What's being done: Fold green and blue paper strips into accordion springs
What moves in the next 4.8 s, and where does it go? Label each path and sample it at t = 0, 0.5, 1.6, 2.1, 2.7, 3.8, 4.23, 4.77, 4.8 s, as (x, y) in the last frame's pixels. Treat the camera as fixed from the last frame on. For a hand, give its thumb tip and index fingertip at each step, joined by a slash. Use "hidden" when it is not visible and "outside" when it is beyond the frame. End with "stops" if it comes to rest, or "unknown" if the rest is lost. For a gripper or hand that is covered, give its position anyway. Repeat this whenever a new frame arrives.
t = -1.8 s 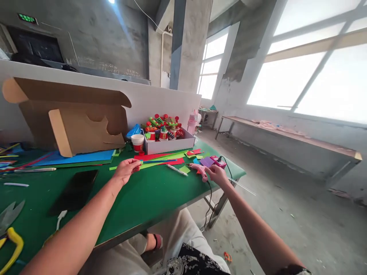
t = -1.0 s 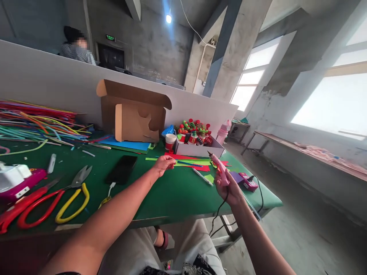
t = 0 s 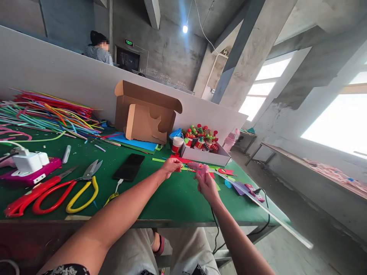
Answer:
pink hot glue gun: (200, 169) (199, 168) (197, 168) (197, 168) (198, 169) (232, 187) (227, 191) stops
right hand: (195, 173)/(195, 172) (194, 174)/(194, 172) (193, 174)/(193, 171) (193, 174)/(192, 174) (194, 174)/(194, 173) (227, 187)/(228, 197) (225, 185)/(229, 195) (179, 164)/(180, 163) (180, 164)/(180, 163)

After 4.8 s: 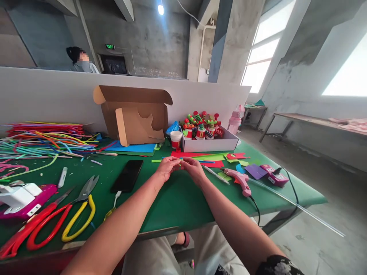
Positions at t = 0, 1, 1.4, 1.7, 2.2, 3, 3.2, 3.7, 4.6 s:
left hand: (183, 160)/(179, 160) (177, 161)/(182, 161) (175, 162)/(184, 162) (175, 161)/(186, 161) (176, 153)/(178, 152) (183, 160)/(180, 164) (184, 161)/(181, 165) (187, 161)/(184, 163) (186, 164)/(182, 165)
right hand: (179, 161)/(180, 160) (181, 162)/(182, 162) (181, 161)/(184, 162) (182, 161)/(185, 162) (187, 157)/(189, 158) (183, 161)/(183, 162) (182, 163)/(183, 163) (184, 161)/(185, 160) (184, 158)/(185, 163)

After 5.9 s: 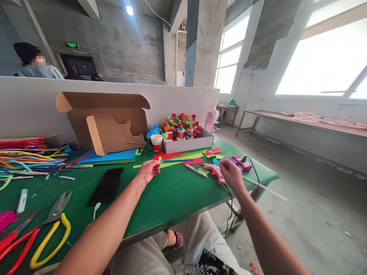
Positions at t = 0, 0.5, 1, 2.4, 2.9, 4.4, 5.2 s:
pink hot glue gun: (216, 170) (217, 168) (204, 160) (169, 170) stops
right hand: (218, 164)/(218, 167) (219, 174)/(223, 178) (206, 163)/(203, 166) (174, 175)/(171, 167) stops

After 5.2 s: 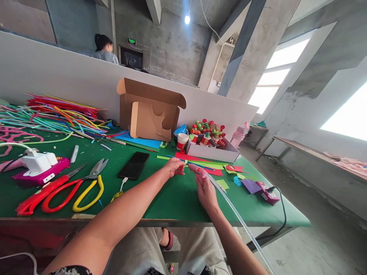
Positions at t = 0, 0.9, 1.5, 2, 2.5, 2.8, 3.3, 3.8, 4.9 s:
pink hot glue gun: (200, 172) (202, 171) (202, 170) (202, 170) (203, 170) (203, 170) (203, 170) (221, 175) (242, 193)
right hand: (197, 178)/(194, 169) (200, 177)/(199, 170) (200, 177)/(199, 170) (201, 178)/(199, 171) (201, 178)/(200, 171) (201, 177)/(199, 171) (200, 178)/(199, 172) (218, 177)/(215, 179) (189, 161)/(188, 162)

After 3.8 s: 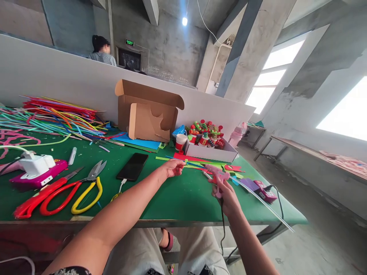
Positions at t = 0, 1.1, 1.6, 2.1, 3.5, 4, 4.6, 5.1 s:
pink hot glue gun: (218, 175) (239, 193) stops
right hand: (216, 177)/(213, 179) (187, 161)/(186, 163) (186, 164)/(187, 165) (185, 165)/(186, 166) (185, 166)/(186, 168) (187, 165)/(188, 166) (189, 163)/(189, 164) (189, 162)/(190, 163)

